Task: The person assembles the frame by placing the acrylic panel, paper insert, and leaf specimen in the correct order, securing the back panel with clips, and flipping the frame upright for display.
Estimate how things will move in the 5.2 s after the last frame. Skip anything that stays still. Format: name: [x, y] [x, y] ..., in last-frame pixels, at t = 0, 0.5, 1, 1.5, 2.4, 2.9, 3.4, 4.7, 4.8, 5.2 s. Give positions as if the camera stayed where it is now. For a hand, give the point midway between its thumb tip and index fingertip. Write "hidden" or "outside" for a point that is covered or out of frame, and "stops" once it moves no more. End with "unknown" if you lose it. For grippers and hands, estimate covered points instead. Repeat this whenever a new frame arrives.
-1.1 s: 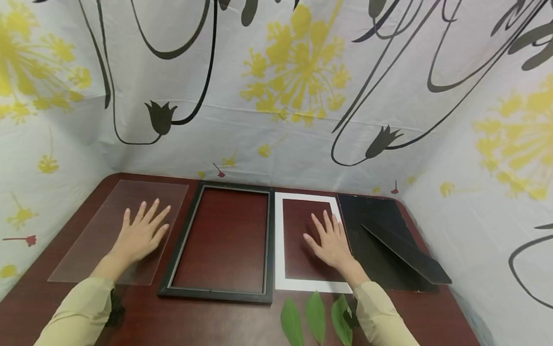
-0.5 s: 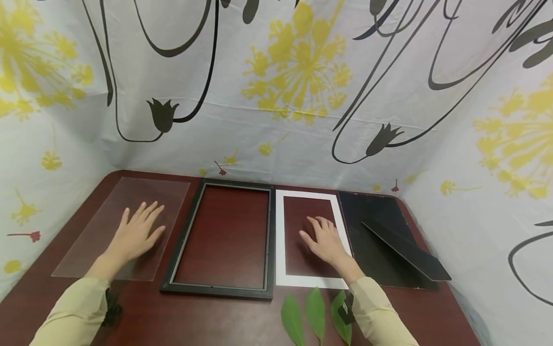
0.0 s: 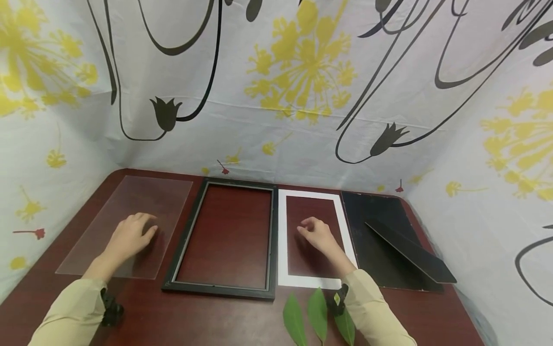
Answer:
right hand: [305, 227] [298, 227] [296, 228] [293, 228] [288, 228] [286, 228] [283, 227] stops

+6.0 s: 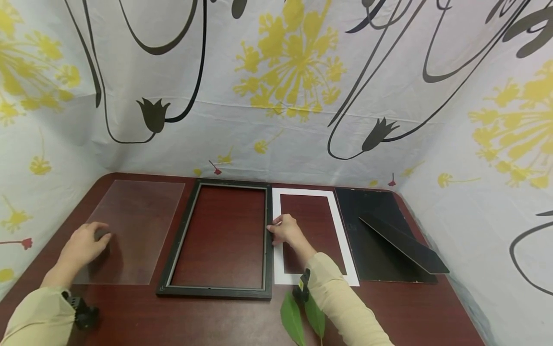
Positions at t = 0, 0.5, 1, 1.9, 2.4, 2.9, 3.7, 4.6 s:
left hand: [112, 232] [107, 235] [101, 236] [88, 236] [87, 239] [88, 234] [74, 227] [93, 220]

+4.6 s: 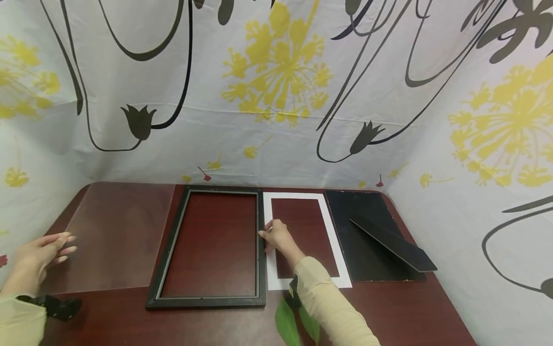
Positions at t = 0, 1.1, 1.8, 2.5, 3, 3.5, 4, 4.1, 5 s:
clear acrylic panel: [112, 235] [127, 233] [136, 233] [146, 233] [152, 234] [162, 233] [166, 233] [168, 233] [185, 233]
left hand: [75, 232] [93, 232] [99, 234] [113, 232] [120, 231] [125, 231] [129, 231] [130, 230] [148, 226]

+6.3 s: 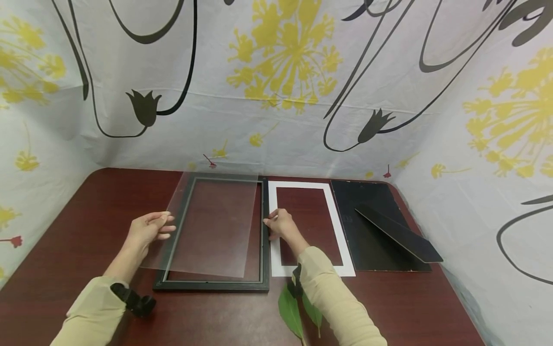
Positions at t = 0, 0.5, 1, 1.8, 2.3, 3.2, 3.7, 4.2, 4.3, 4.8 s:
clear acrylic panel: [207, 221] [213, 222] [217, 224] [220, 225] [220, 225] stops
left hand: [172, 213] [177, 217] [181, 219] [184, 221] [185, 223] [188, 225] [186, 229] stops

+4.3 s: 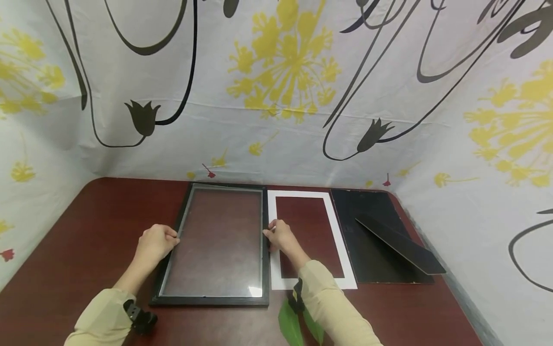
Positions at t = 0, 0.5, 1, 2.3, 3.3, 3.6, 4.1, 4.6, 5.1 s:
left hand: [181, 239] [183, 240] [181, 234] [187, 220] [191, 198] [192, 198] [187, 203] [183, 219] [182, 223]

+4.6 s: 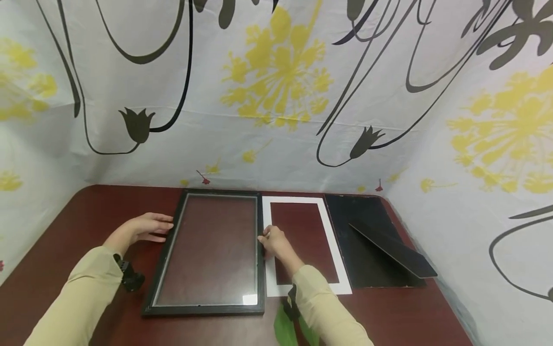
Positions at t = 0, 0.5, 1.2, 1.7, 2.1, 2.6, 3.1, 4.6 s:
white paper mat insert: [300, 243] [300, 243] [300, 243] [300, 243] [300, 243] [298, 242] [300, 241] [315, 239]
right hand: [265, 238] [266, 237] [276, 235] [314, 230] [336, 232] [336, 236] [337, 234] [358, 230]

